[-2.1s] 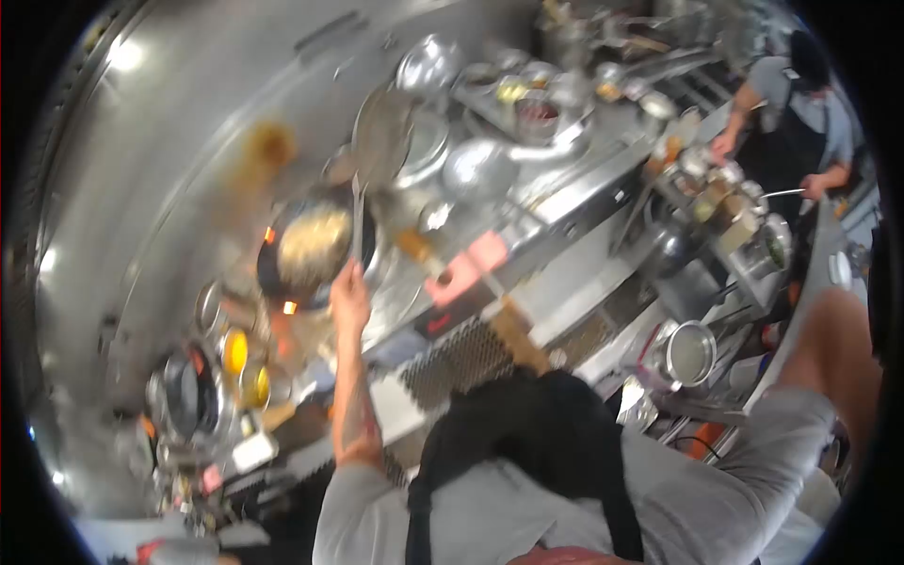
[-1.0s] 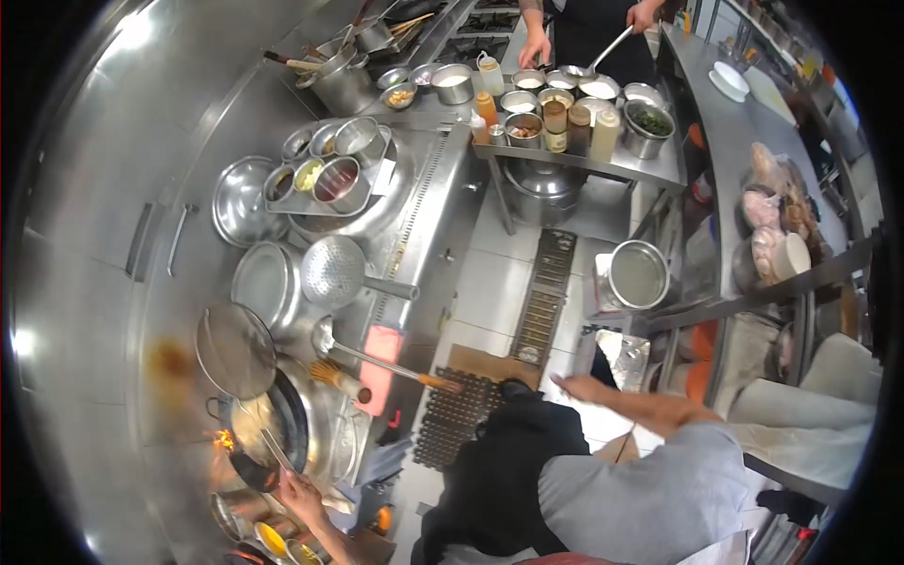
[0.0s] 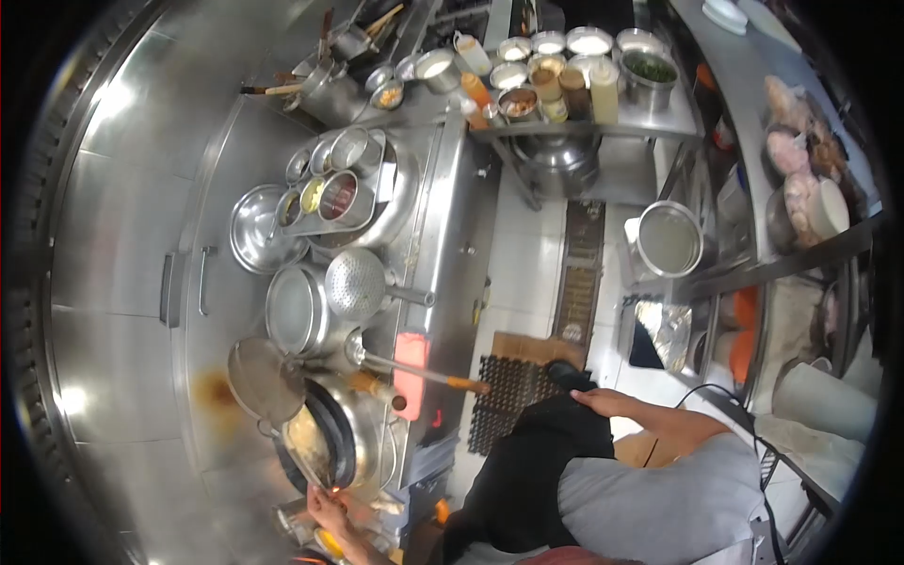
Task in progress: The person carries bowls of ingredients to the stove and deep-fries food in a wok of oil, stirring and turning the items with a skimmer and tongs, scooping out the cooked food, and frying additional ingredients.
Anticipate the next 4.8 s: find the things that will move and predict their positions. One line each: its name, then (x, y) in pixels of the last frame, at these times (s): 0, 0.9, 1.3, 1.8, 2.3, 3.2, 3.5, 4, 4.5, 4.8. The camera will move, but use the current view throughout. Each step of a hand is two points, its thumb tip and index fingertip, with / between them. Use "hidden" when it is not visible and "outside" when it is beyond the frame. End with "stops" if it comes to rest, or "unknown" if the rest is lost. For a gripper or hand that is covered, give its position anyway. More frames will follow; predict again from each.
wire mesh skimmer: (267, 383) (231, 482) (242, 479) (240, 477) (278, 465) (283, 491) (279, 486) (250, 479) (272, 486) (275, 481)
left hand: (315, 488)/(318, 480) (297, 516)/(300, 515) (300, 517)/(301, 514) (298, 514)/(300, 513) (307, 505)/(307, 504) (310, 522)/(307, 522) (311, 518)/(312, 518) (310, 517)/(309, 515) (309, 520)/(308, 521) (310, 515)/(313, 515)
right hand: (573, 395)/(580, 397) (610, 365)/(615, 367) (605, 364)/(604, 367) (571, 375)/(562, 367) (572, 359)/(569, 354) (493, 360)/(486, 348) (464, 369)/(458, 354) (475, 370)/(469, 354) stops

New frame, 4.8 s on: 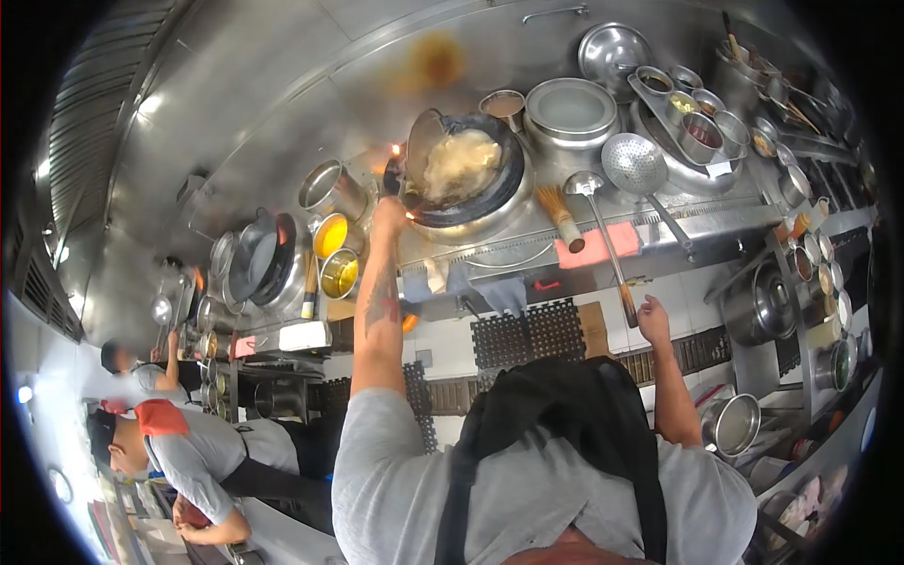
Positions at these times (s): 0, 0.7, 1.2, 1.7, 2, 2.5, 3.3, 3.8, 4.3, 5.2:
wire mesh skimmer: (424, 148) (428, 150) (441, 125) (430, 131) (447, 134) (452, 154) (435, 169) (416, 161) (413, 177) (409, 174)
long steel ladle with wooden handle: (607, 243) (607, 243) (609, 244) (609, 244) (608, 243) (607, 238) (478, 166) (484, 172) (482, 168) (467, 175)
left hand: (402, 202)/(399, 205) (401, 196)/(397, 193) (420, 198)/(421, 199) (405, 202)/(405, 198) (413, 195)/(413, 192) (413, 206)/(412, 204) (411, 225)/(416, 228) (398, 219)/(399, 218) (409, 227)/(412, 228) (406, 229)/(406, 229)
right hand: (644, 309)/(649, 295) (643, 300)/(648, 287) (628, 293)/(637, 280) (627, 294)/(636, 282) (628, 298)/(638, 286) (619, 291)/(629, 286) (495, 204)/(498, 210) (518, 210)/(519, 202) (521, 219)/(518, 209) (512, 216)/(509, 199)

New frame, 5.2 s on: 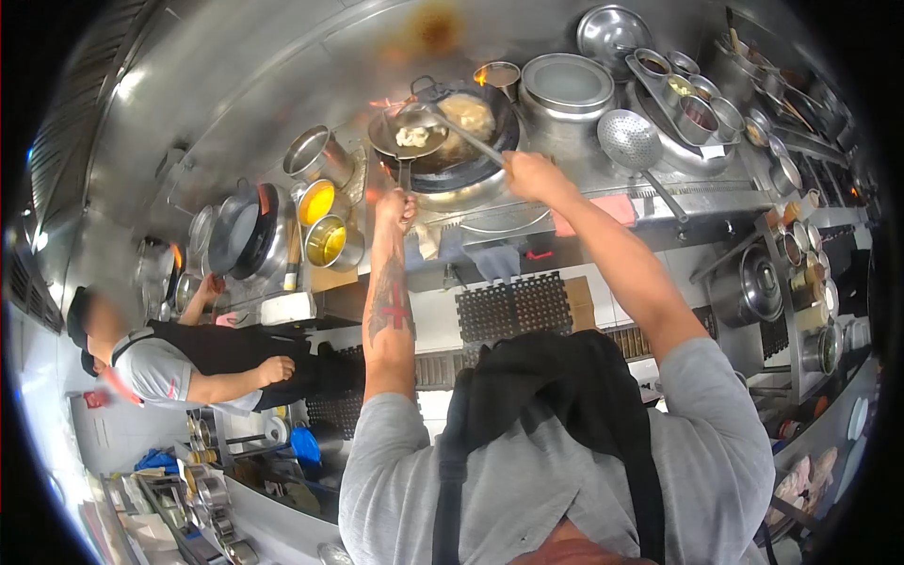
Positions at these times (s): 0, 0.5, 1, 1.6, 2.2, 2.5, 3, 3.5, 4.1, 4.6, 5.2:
wire mesh skimmer: (407, 133) (412, 128) (396, 99) (423, 127) (413, 106) (416, 120) (407, 135) (439, 121) (433, 124) (428, 137) (402, 105)
long steel ladle with wooden handle: (466, 137) (473, 122) (475, 123) (468, 118) (462, 137) (476, 131) (497, 128) (497, 120) (486, 113) (479, 156) (477, 137)
left hand: (401, 190)/(401, 189) (404, 188)/(407, 184) (377, 160)/(373, 163) (395, 178)/(398, 183) (394, 168)/(395, 166) (399, 170)/(402, 173) (383, 177)/(382, 187) (408, 189)/(413, 191) (416, 180)/(423, 180) (403, 200)/(407, 204) (384, 168)/(385, 170)
right hand: (518, 175)/(514, 159) (507, 169)/(506, 153) (495, 160)/(500, 153) (477, 143)/(474, 146) (506, 173)/(496, 149) (526, 181)/(517, 155) (510, 159)/(511, 161) (528, 169)/(527, 144) (523, 164)/(518, 137) (528, 198)/(523, 175) (513, 177)/(507, 155)

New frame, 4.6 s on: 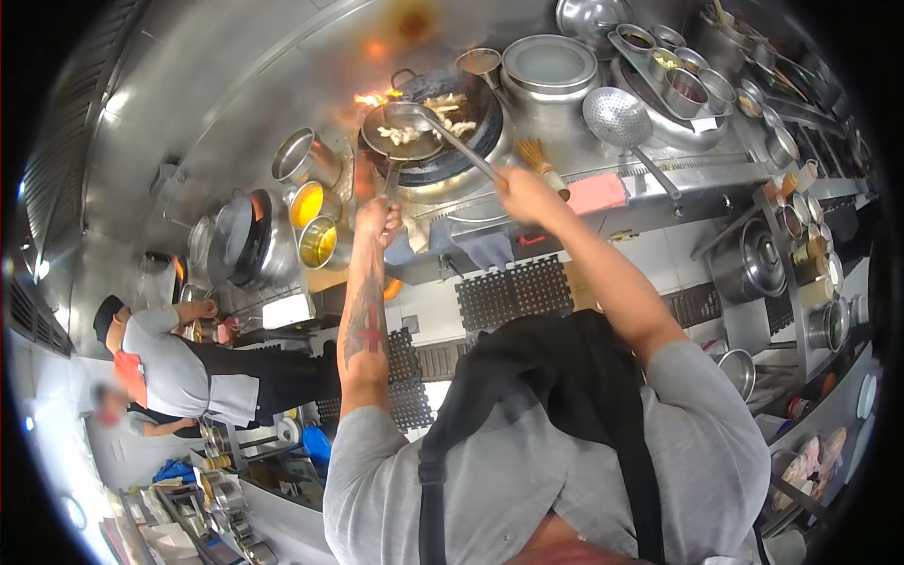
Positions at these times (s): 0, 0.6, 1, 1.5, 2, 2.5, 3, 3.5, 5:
wire mesh skimmer: (403, 133) (375, 106) (425, 81) (406, 99) (409, 76) (429, 112) (396, 97) (427, 129) (427, 129)
long steel ladle with wooden handle: (459, 145) (457, 127) (553, 108) (579, 144) (574, 175) (581, 181) stops
left hand: (384, 196)/(388, 200) (364, 166)/(366, 168) (390, 161)/(391, 162) (367, 156)/(361, 158) (392, 150)/(392, 155) (396, 167)/(395, 167) (372, 161)/(370, 160) (484, 292)/(487, 272) (747, 527)/(754, 509)
right hand: (506, 185)/(500, 162) (491, 165)/(483, 142) (576, 166)/(582, 142) (605, 194)/(609, 172) (607, 231)/(614, 201) (607, 279)/(614, 254) (597, 285)/(607, 258) (751, 484)/(787, 462) unknown

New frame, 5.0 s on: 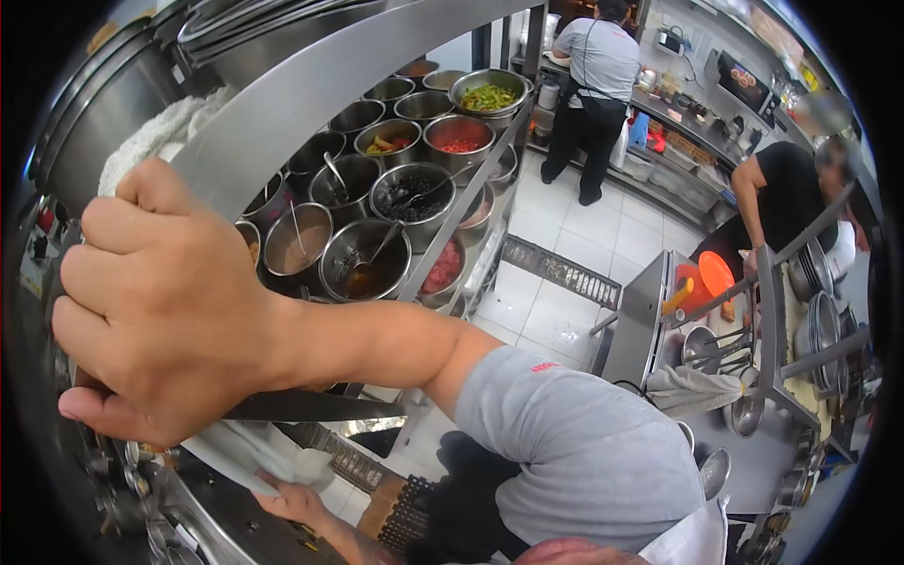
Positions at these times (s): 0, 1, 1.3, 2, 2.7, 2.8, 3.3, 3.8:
left hand: (263, 471)/(259, 458) (416, 526)/(416, 529) (404, 553)/(407, 551) outside outside outside unknown
right hand: (104, 397)/(114, 338) (111, 372)/(126, 336) (136, 228)/(146, 182) outside (355, 489)/(352, 488) (337, 497)/(335, 495) (329, 478)/(328, 476) (340, 475)/(337, 475)

